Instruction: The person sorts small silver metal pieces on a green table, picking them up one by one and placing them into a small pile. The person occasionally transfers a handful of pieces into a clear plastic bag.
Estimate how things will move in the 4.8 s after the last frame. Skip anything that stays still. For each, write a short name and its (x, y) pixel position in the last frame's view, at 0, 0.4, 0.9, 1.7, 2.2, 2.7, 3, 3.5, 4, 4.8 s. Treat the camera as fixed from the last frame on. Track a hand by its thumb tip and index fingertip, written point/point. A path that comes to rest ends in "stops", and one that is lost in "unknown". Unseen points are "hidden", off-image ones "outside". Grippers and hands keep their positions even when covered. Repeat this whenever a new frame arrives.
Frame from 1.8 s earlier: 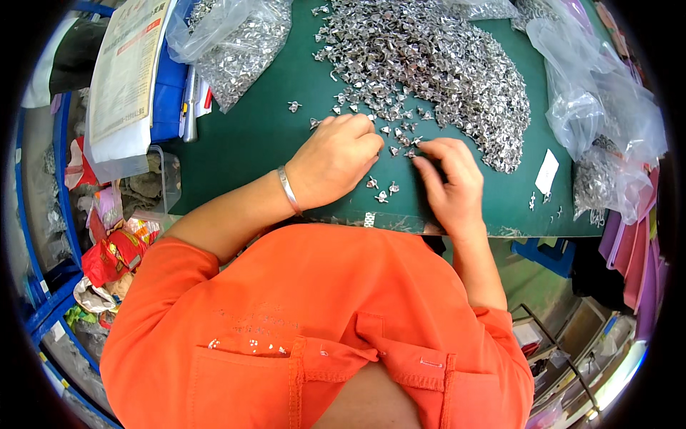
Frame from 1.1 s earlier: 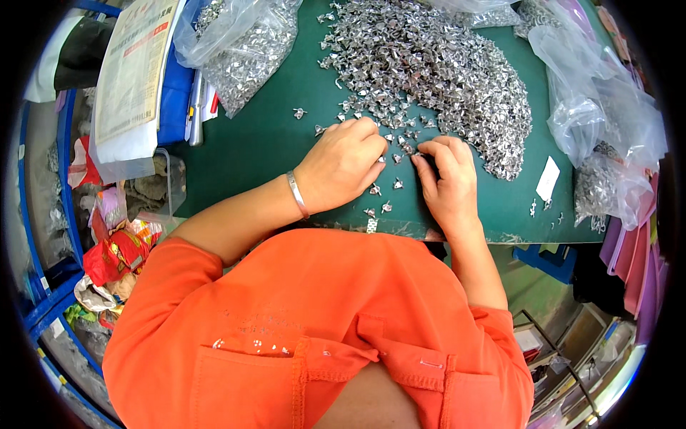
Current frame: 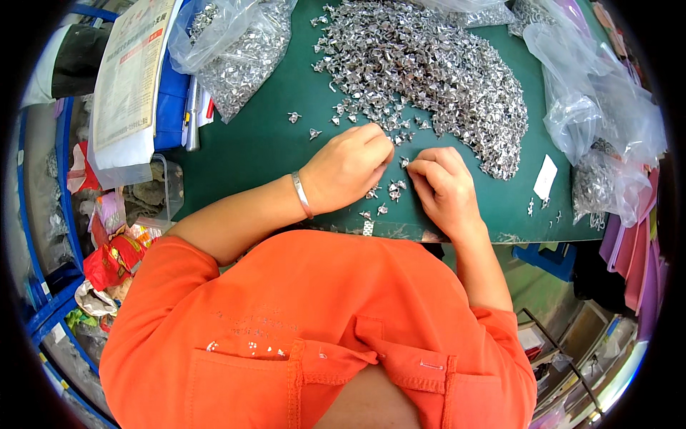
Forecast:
small silver metal piece: hidden hidden hidden hidden hidden (419, 186) (405, 197) (401, 197) (407, 173) (390, 162)
left hand: (383, 168)/(384, 159) (371, 159)/(376, 154) (382, 174)/(386, 167) (367, 179)/(371, 177) (368, 179)/(371, 176) (366, 179)/(371, 176) (368, 184)/(373, 179) (377, 178)/(383, 172) (393, 165)/(403, 165) (379, 154)/(385, 153)
right hand: (416, 169)/(416, 164) (410, 163)/(408, 153) (411, 188)/(411, 181) (420, 187)/(419, 181) (409, 193)/(411, 181) (429, 184)/(429, 172) (409, 191)/(410, 182) (409, 202)/(409, 192) (401, 181)/(424, 170) (437, 164)/(444, 162)

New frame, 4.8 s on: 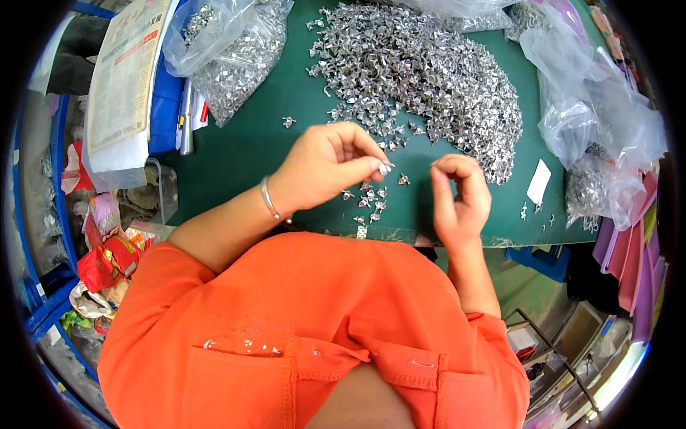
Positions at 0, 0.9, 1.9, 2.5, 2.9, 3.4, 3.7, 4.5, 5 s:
small silver metal piece: hidden hidden (393, 173) (393, 173) (389, 190) (390, 205) (390, 205) hidden hidden
small silver metal piece: hidden hidden hidden (414, 164) (408, 169) (400, 175) (396, 173) hidden hidden
left hand: (374, 160)/(380, 159) (370, 200)/(373, 190) (368, 172)/(369, 166) (356, 153)/(360, 145) (370, 173)/(372, 166) (357, 156)/(361, 149) (370, 179)/(373, 170) (368, 146)/(379, 136) (391, 145)/(401, 141)
right hand: (431, 171)/(438, 169) (395, 184)/(393, 173) (409, 165)/(410, 153) (420, 169)/(420, 161) (394, 190)/(393, 182) (411, 185)/(409, 176) (402, 178)/(404, 170) (437, 151)/(437, 136) (430, 163)/(429, 154)

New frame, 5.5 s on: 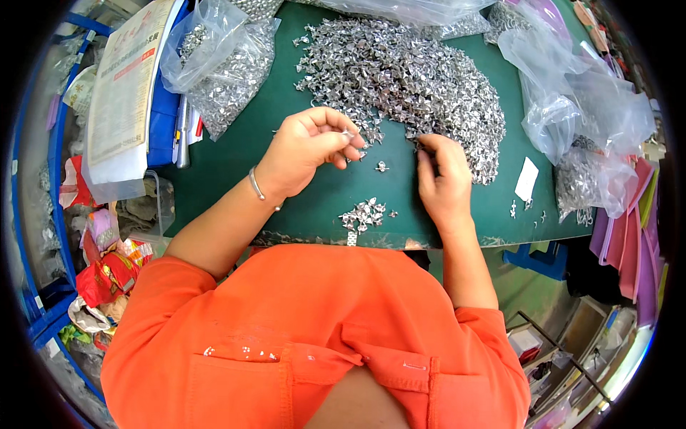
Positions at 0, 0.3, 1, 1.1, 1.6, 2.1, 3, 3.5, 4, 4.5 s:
handful of small silver metal pieces: hidden (331, 145) (343, 156) (345, 157) (353, 166) (320, 151) (325, 156) (328, 158) (335, 172) hidden
small silver metal piece: (417, 146) (409, 158) (399, 170) (399, 171) (388, 176) hidden hidden hidden hidden hidden
left hand: (346, 136)/(354, 132) (351, 153)/(356, 145) (371, 175)/(374, 165) (375, 181)/(380, 169) (368, 143)/(380, 155) (345, 156)/(343, 146) (337, 147)/(338, 140) (350, 171)/(348, 162) (355, 177)/(358, 170) (376, 192)/(367, 179)
right hand: (425, 151)/(424, 140) (437, 159)/(436, 152) (401, 175)/(408, 163) (400, 177)/(406, 167) (401, 170)/(406, 165) (377, 181)/(378, 174) (377, 157)/(372, 147) (417, 163)/(413, 156) (407, 185)/(404, 181) (387, 191)/(388, 180)

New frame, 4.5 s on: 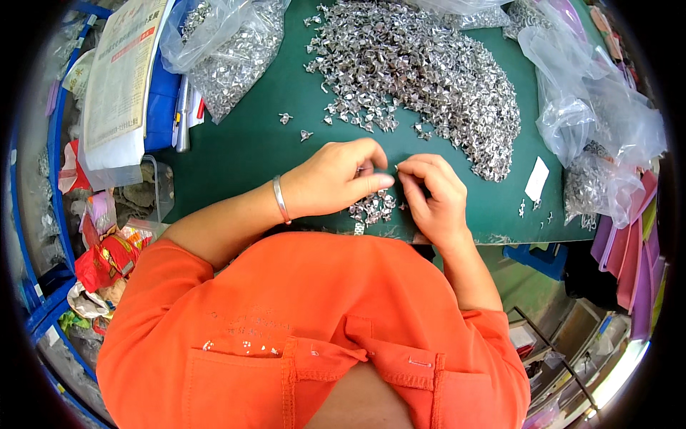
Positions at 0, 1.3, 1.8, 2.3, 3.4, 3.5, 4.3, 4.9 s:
small silver metal piece: hidden hidden hidden hidden hidden hidden (407, 145) (401, 166)
left hand: (386, 183)/(376, 168) (387, 173)/(391, 161) (359, 144)/(356, 138) (357, 143)/(356, 136) stops
right hand: (397, 181)/(398, 171) (415, 161)/(415, 153) (429, 142)/(421, 132) (403, 168)/(395, 163) (427, 132)/(417, 119) (424, 134)/(416, 122) (412, 147)/(410, 138) (403, 157)/(402, 150)

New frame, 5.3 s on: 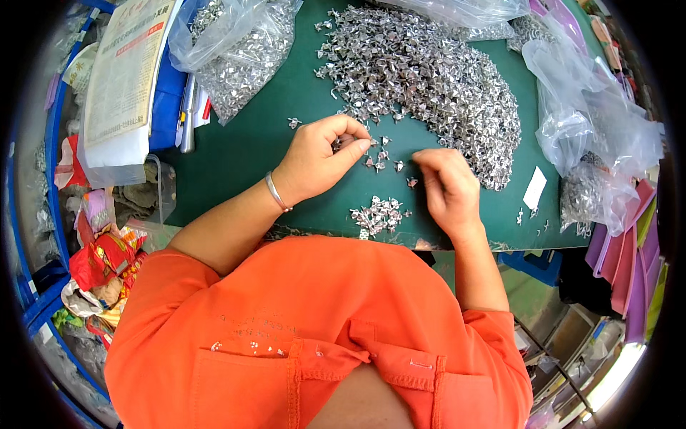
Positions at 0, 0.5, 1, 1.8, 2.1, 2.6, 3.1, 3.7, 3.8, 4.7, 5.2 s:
handful of small silver metal pieces: (337, 144) (338, 141) (337, 140) (297, 110) (296, 109) (337, 152) (316, 126) (305, 118) (304, 117) (284, 104) (282, 100)
left hand: (364, 146)/(363, 140) (366, 144)/(365, 138) (366, 142)/(364, 138) (327, 97)/(328, 91) (324, 93)/(326, 86) (350, 109)/(368, 123) (320, 90)/(334, 107) (308, 85)/(323, 98) (307, 84)/(322, 97) (277, 72)/(296, 78) (275, 70)/(293, 77)
right hand: (420, 170)/(416, 161) (398, 156)/(396, 151) (416, 163)/(409, 152) (379, 169)/(378, 164) (384, 168)/(380, 162) (387, 147)/(393, 145) (393, 171)/(390, 169) (385, 188)/(383, 183) (388, 163)/(388, 157) (426, 149)/(406, 137) (332, 149)/(320, 141)

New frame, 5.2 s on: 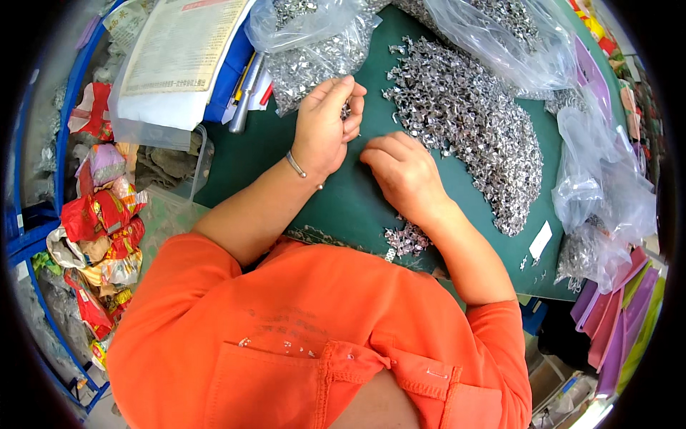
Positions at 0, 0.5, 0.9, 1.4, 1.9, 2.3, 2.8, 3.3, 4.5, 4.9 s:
handful of small silver metal pieces: (345, 110) (341, 106) (335, 99) (342, 111) (346, 113) (351, 119) stops
left hand: (347, 79)/(360, 91) (340, 74)/(356, 85) (332, 68)/(348, 78) (343, 78)/(360, 90) (348, 82)/(363, 93) (357, 89)/(370, 102) unknown
right hand: (380, 169)/(371, 159) (396, 176)/(391, 169) (371, 163)/(366, 153) (425, 176)/(423, 170) (392, 216)/(387, 208) (401, 194)/(401, 187) (421, 183)/(403, 168) (418, 179)/(421, 170) (424, 195)/(424, 191) (423, 203)/(424, 197)

